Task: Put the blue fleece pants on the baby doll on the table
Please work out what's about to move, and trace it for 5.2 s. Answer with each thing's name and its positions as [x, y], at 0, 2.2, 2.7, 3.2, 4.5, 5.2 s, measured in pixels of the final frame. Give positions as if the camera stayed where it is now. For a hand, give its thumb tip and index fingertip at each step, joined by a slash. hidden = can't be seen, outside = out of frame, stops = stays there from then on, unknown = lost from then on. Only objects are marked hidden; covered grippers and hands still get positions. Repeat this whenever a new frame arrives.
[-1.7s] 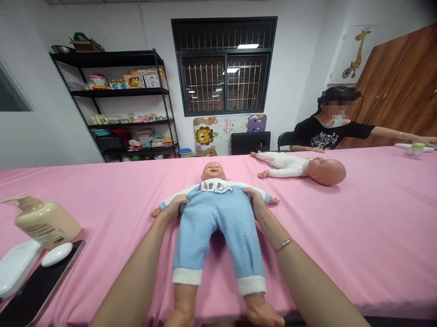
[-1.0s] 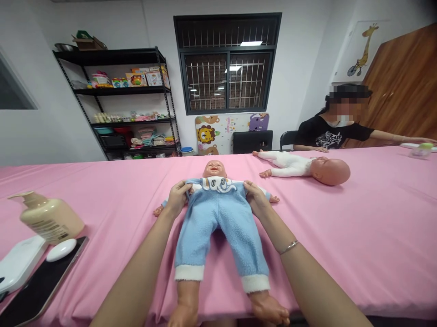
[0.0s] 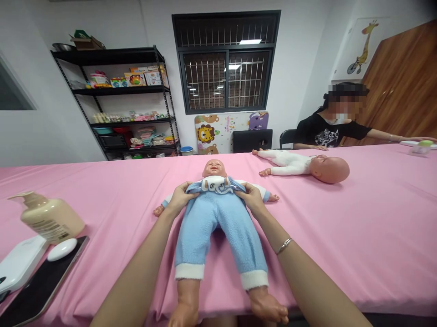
blue fleece pants: [218, 214] [220, 203] [220, 210] [222, 218] stops
left hand: [201, 194]/[198, 187] [199, 199]/[201, 187] [199, 201]/[197, 203] [186, 200]/[185, 196] [198, 186]/[191, 180] [178, 179]/[184, 185]

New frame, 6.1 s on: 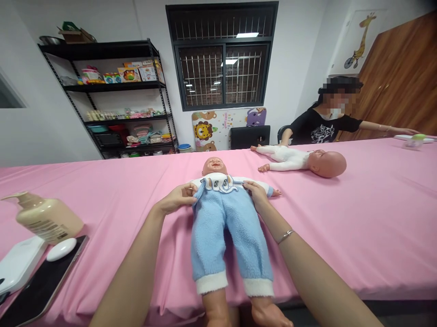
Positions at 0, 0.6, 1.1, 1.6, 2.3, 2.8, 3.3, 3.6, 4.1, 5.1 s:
baby doll in blue-cuffed top: [216, 178] [216, 177] [215, 178] [215, 176] [213, 182] [214, 181] [208, 181] [215, 179] [213, 177] [218, 176]
left hand: [198, 199]/[196, 192] [196, 183]/[195, 176] [208, 186]/[186, 178] [206, 186]/[186, 175] [206, 186]/[194, 170] [204, 195]/[210, 188] [209, 198]/[212, 196] [173, 180]/[169, 177] [161, 192]/[158, 190] [207, 187]/[207, 186]
right hand: [242, 185]/[244, 184] [239, 185]/[241, 184] [246, 181]/[250, 174] unknown

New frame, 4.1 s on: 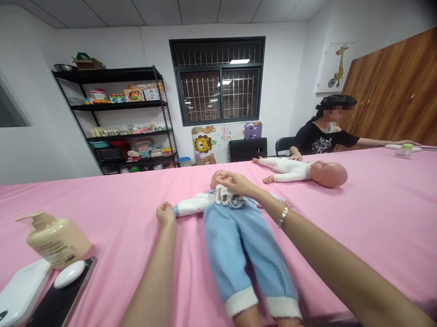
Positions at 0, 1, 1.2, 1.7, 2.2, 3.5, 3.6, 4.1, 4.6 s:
left hand: [170, 207]/[167, 204] [219, 200]/[218, 199] [223, 204]/[218, 213] [219, 205]/[212, 208] [218, 200]/[215, 210] [221, 200]/[220, 204] [220, 202]/[219, 206] [202, 215]/[209, 212] [206, 222]/[209, 218]
right hand: [220, 184]/[220, 184] [260, 197]/[262, 198] [258, 200]/[260, 195] [254, 202]/[261, 202] [258, 199]/[257, 196] [265, 199]/[262, 198] [268, 200]/[264, 197] [259, 210]/[260, 209] [264, 202]/[266, 200]

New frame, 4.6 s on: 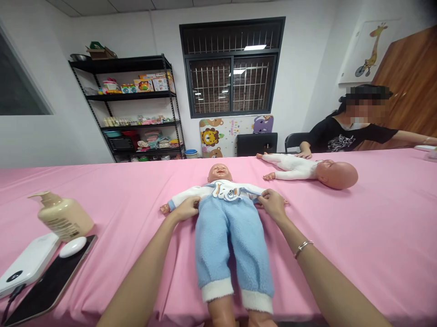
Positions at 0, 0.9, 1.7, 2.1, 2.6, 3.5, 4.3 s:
left hand: [198, 213]/[201, 210] [206, 199]/[200, 206] [250, 197]/[252, 198] [253, 191]/[252, 179] [245, 196]/[248, 194] [245, 190]/[244, 173] [247, 194]/[251, 180]
right hand: [259, 198]/[261, 197] [249, 198]/[250, 199] [258, 189]/[258, 190] [256, 188]/[255, 189] [250, 193]/[250, 194] [266, 186]/[277, 174] [249, 189]/[249, 191]

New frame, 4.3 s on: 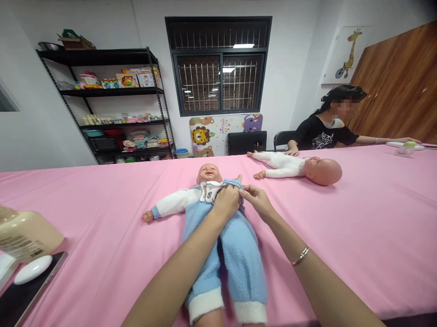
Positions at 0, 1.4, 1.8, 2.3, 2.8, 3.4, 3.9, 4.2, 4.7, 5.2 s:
blue fleece pants: [222, 233] [217, 224] [217, 226] [215, 230] [220, 228] [223, 227] [221, 228] [220, 229] [217, 230] [223, 229]
left hand: [238, 195]/[242, 181] [231, 167]/[227, 160] [210, 174]/[208, 172] [193, 208]/[185, 214] [193, 207]/[189, 203] [198, 199]/[193, 193] [198, 201]/[196, 199] [194, 198]/[195, 200] stops

